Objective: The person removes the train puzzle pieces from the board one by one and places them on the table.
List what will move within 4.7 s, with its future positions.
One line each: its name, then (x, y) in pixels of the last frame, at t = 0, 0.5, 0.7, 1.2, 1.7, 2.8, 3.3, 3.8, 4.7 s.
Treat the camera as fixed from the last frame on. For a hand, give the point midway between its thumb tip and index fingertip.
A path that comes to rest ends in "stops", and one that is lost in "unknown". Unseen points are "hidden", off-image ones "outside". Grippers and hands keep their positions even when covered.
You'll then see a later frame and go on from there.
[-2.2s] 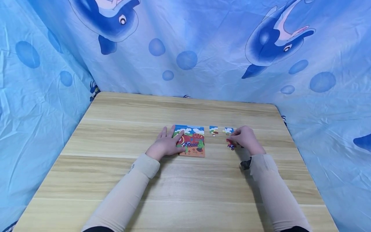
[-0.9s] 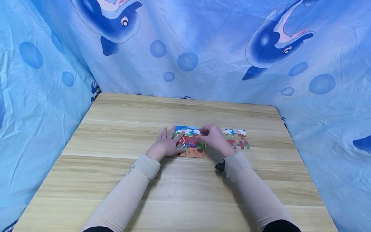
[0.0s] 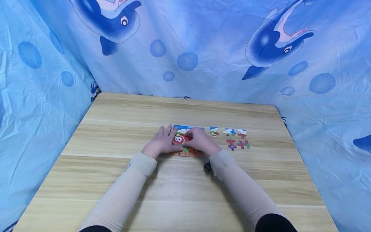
puzzle piece with train face: (179, 139) (179, 139) (179, 138) (180, 137) (196, 134) (214, 141) (214, 142) (214, 142) hidden
right hand: (179, 141) (179, 140) (179, 138) (181, 136) (197, 132) (215, 140) (213, 141) (213, 141) (195, 152)

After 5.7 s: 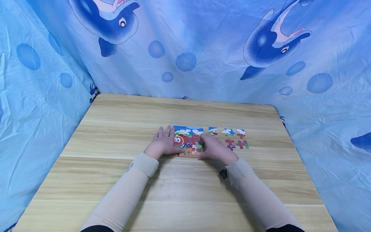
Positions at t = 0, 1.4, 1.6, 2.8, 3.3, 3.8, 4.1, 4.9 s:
corner puzzle piece with bush and rock: (197, 150) (208, 146) (213, 146) (244, 155) (247, 156) stops
right hand: (194, 151) (206, 142) (211, 142) (242, 150) (245, 154) (246, 154) (244, 146) (207, 144)

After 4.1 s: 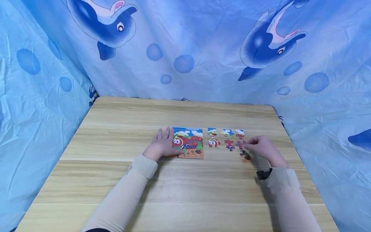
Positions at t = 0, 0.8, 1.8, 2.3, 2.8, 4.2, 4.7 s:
edge puzzle piece with cactus and wheels: (187, 153) (187, 153) (187, 153) (186, 153) (185, 152) (230, 156) (230, 157)
right hand: (242, 147) (206, 145) (184, 153) (184, 153) (186, 150) (230, 155) (230, 156)

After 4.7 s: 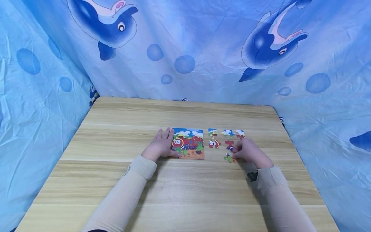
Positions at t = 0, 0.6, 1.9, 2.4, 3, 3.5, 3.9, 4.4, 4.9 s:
corner puzzle piece with green bush: (177, 152) (177, 152) (177, 152) (177, 152) (177, 151) (183, 150) (198, 151) (213, 155) (214, 157)
right hand: (231, 157) (226, 149) (184, 149) (176, 152) (175, 150) (183, 145) (198, 146) (213, 151) (214, 154)

